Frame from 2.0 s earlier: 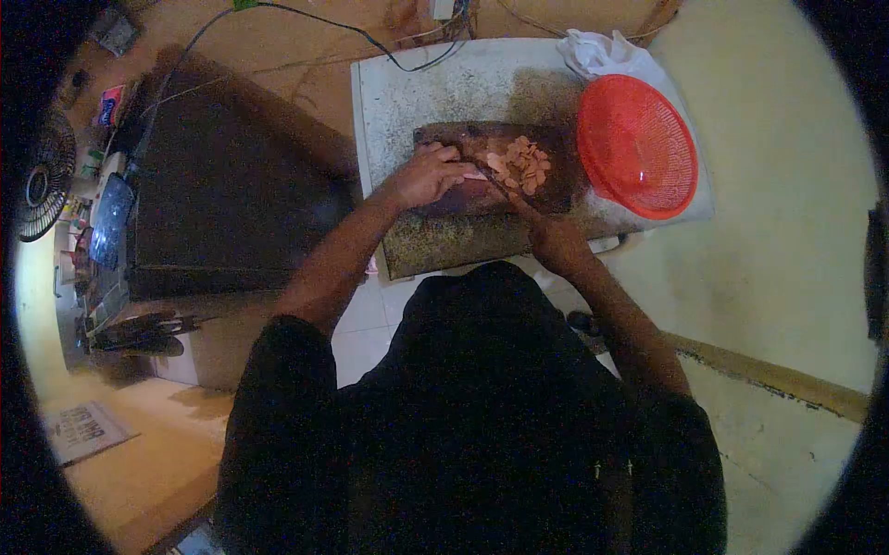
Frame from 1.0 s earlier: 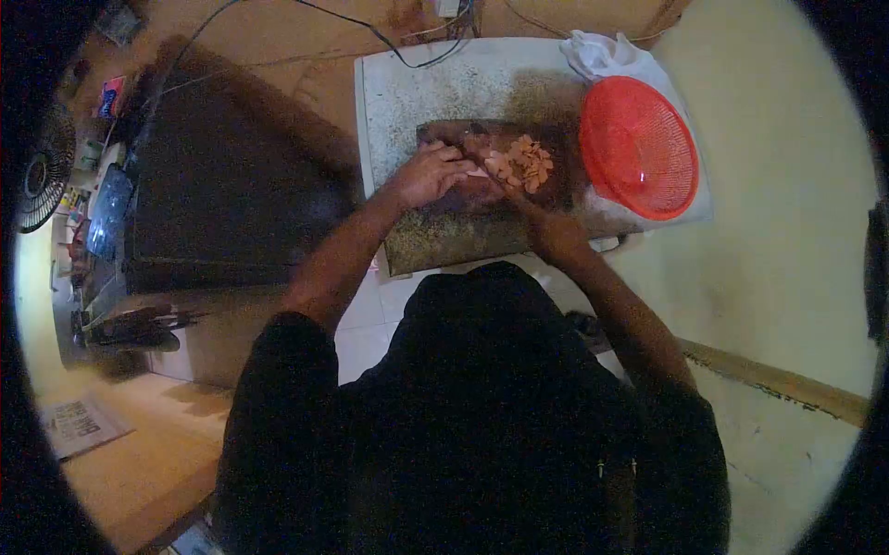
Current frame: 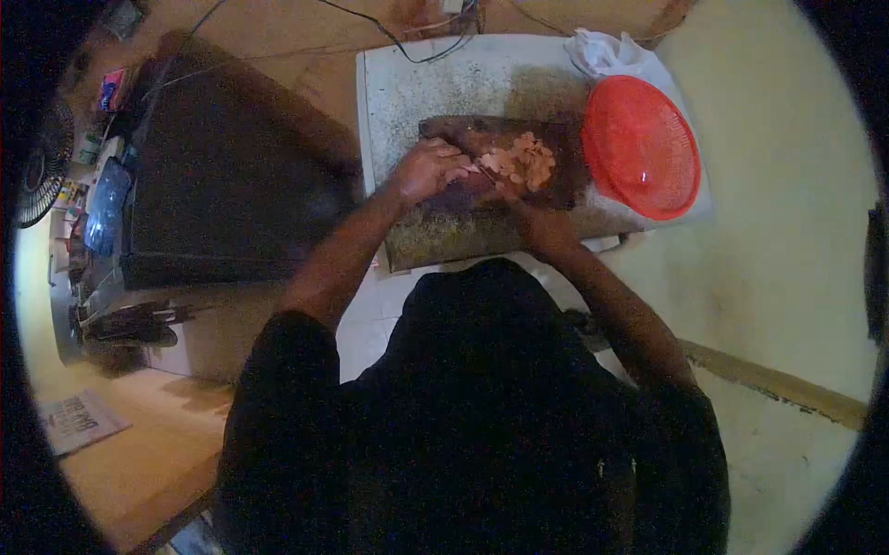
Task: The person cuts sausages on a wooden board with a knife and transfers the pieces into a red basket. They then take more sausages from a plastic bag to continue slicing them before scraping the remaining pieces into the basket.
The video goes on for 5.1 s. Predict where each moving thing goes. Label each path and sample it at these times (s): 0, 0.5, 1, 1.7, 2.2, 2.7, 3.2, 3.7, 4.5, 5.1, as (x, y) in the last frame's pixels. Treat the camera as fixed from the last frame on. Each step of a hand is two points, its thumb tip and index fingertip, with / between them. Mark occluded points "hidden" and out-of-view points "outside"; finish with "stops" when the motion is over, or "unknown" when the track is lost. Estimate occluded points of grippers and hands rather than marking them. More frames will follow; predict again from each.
left hand: (463, 178)/(466, 166) (463, 174)/(465, 164) (445, 177)/(462, 166) stops

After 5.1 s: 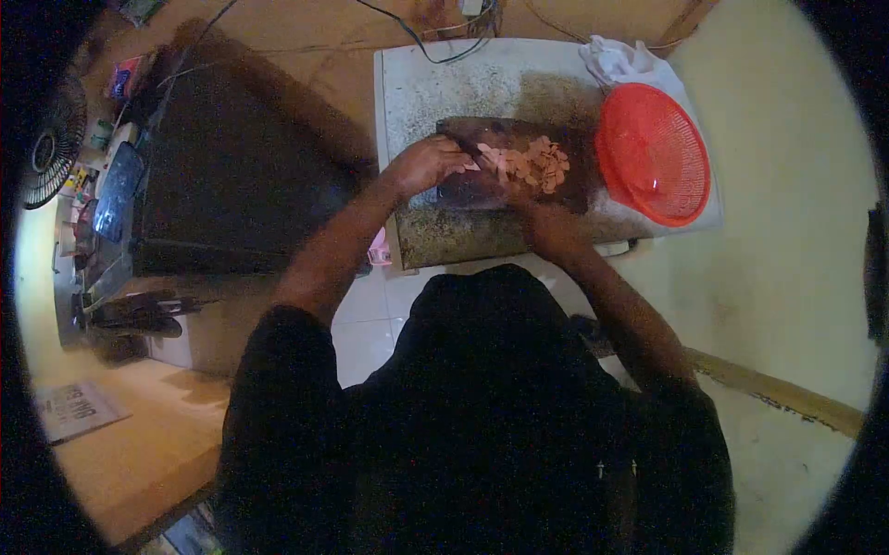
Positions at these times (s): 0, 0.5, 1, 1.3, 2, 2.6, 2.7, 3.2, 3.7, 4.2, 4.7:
green-handled kitchen knife: (497, 179) (493, 185) (491, 179) (491, 177) (512, 184) (537, 186) (537, 182) (538, 183) (518, 182) (509, 185) (506, 183)
pink sausage: (468, 166) (466, 166) (464, 166) (464, 166) (458, 160) (479, 154) (482, 156) (484, 167) stops
left hand: (463, 175)/(469, 164) (461, 173)/(466, 164) (460, 171)/(462, 165) (460, 171)/(460, 165) (458, 168)/(455, 159) (470, 166)/(478, 158) (477, 167)/(484, 157) (484, 178)/(495, 165) (487, 176)/(491, 168) (482, 175)/(484, 170) (478, 177)/(480, 170)
right hand: (528, 219)/(504, 183) (522, 221)/(496, 185) (519, 221)/(496, 185) (515, 215)/(492, 177) (541, 233)/(525, 191) (555, 227)/(543, 192) (559, 229)/(548, 189) (555, 233)/(548, 190) (539, 226)/(524, 188) (535, 231)/(515, 191) (531, 230)/(513, 192)

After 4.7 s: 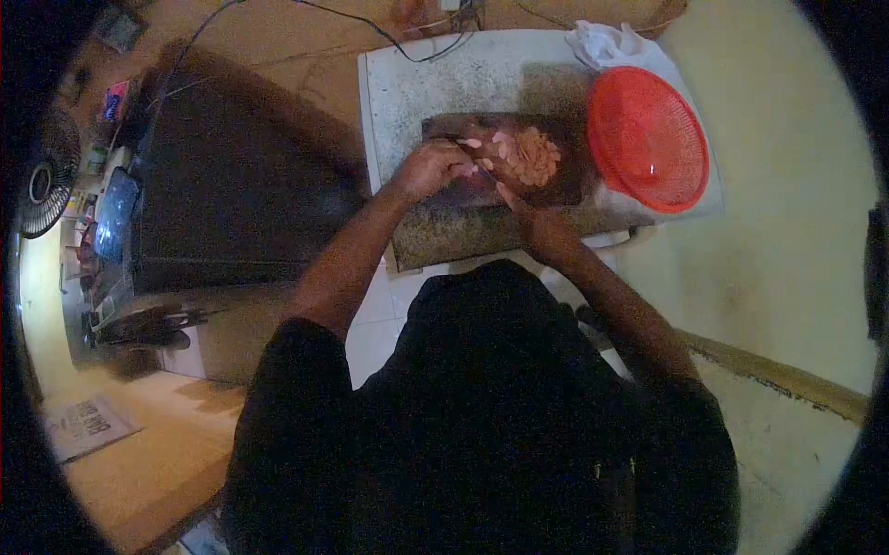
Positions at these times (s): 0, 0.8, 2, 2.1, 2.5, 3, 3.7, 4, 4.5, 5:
green-handled kitchen knife: (495, 179) (493, 177) (583, 162) (590, 158) (582, 168) (712, 147) (731, 171) (722, 153) (710, 152) (714, 160)
left hand: (466, 174)/(467, 167) (468, 173)/(465, 166) (542, 157)/(525, 128) (537, 148)/(524, 124) (530, 167)/(515, 132) (578, 78)/(572, 70) (614, 68)/(609, 66) (609, 63)/(603, 58) (588, 60)/(582, 53) outside
right hand: (524, 224)/(502, 187) (526, 213)/(498, 179) (606, 216)/(596, 186) (607, 217)/(599, 185) (602, 220)/(598, 189) (710, 200)/(722, 173) (727, 192)/(731, 170) (721, 187)/(727, 164) (693, 180)/(714, 159) (704, 174)/(722, 151)

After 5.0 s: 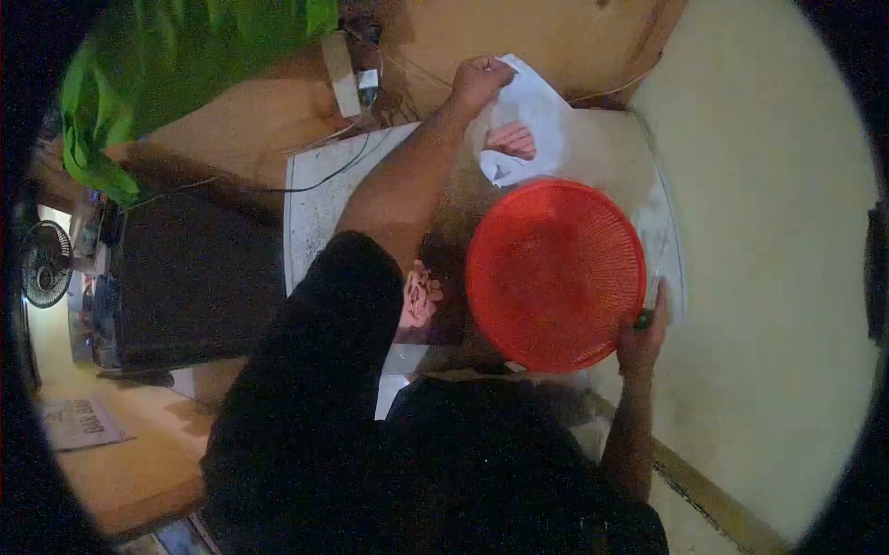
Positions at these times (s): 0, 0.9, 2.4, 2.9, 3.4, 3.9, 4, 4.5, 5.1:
green-handled kitchen knife: (650, 291) (653, 298) (409, 349) (433, 377) (394, 342) (417, 324) (409, 331) (475, 344) (434, 312)
dark wooden cutting board: (420, 291) (420, 291) (420, 291) (420, 291) (420, 291) (420, 291) (420, 291) (401, 287) (395, 287)
white plastic bag of sausages: (528, 130) (357, 217) (361, 205) (377, 186) (391, 181) stops
pink sausage: hidden hidden (395, 249) (394, 204) (351, 297) (362, 308) stops
left hand: (513, 71)/(509, 75) (308, 239)/(302, 232) (389, 275)/(395, 250) (394, 222)/(407, 200) (343, 303)/(343, 290) (362, 315)/(370, 302) (364, 306)/(369, 293) (335, 292)/(318, 257) (338, 300)/(333, 286)
right hand: (630, 311)/(664, 279) (633, 299)/(664, 278) (418, 387)/(419, 364) (439, 412)/(443, 389) (409, 379)/(405, 352) (428, 356)/(418, 328) (423, 372)/(413, 340) (474, 366)/(484, 356) (442, 342)/(442, 323)

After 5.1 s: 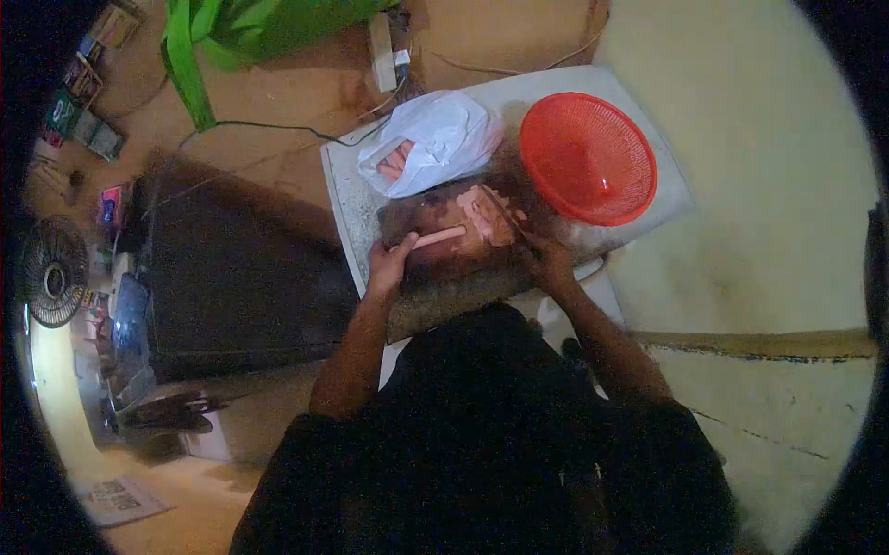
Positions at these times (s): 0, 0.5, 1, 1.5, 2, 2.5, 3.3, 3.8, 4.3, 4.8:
green-handled kitchen knife: (510, 219) (595, 139) (710, 183) (669, 205) (528, 274) (481, 237) (472, 229) (469, 233) (467, 232) (462, 233)
dark wooden cutting board: (456, 229) (494, 143) (552, 76) (438, 216) (440, 231) stops
pink sausage: (436, 237) (482, 137) (565, 83) (413, 236) (419, 241) (439, 232) stops
pile of sausage slices: (488, 215) (547, 131) (578, 173) stops
left hand: (415, 234)/(401, 233) (454, 123)/(445, 118) (572, 56)/outside (378, 241)/(359, 232) (400, 240)/(376, 232) (439, 240)/(450, 225) (441, 239)/(450, 227) (437, 238)/(449, 225) (437, 238)/(447, 225) (435, 237)/(441, 225)
right hand: (524, 246)/(520, 226) (595, 182)/(595, 165) (696, 205)/(699, 188) (650, 242)/(649, 228) (520, 294)/(519, 276) (507, 269)/(486, 236) (509, 266)/(482, 234) (508, 265)/(480, 235) (509, 267)/(480, 234) (502, 265)/(472, 236)

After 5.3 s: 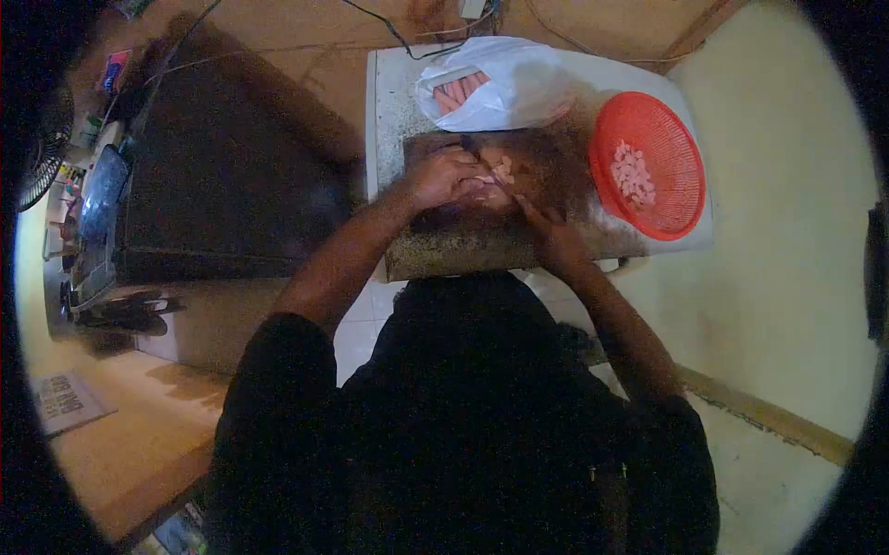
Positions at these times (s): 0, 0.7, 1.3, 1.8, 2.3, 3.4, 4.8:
green-handled kitchen knife: (508, 191) (507, 187) (509, 192) (500, 197) (497, 195) (491, 198) (487, 196)
pink sausage: (481, 179) (477, 178) (471, 178) (468, 178) (465, 180) (459, 178) (456, 179)
left hand: (482, 187)/(490, 177) (479, 186)/(483, 177) (465, 184)/(473, 173) (461, 184)/(471, 173) (463, 185)/(468, 176) (454, 187)/(459, 174) (448, 187)/(457, 177)
right hand: (544, 238)/(521, 198) (531, 236)/(512, 196) (536, 241)/(518, 197) (522, 236)/(504, 197) (525, 238)/(505, 195) (519, 239)/(499, 199) (515, 238)/(494, 196)

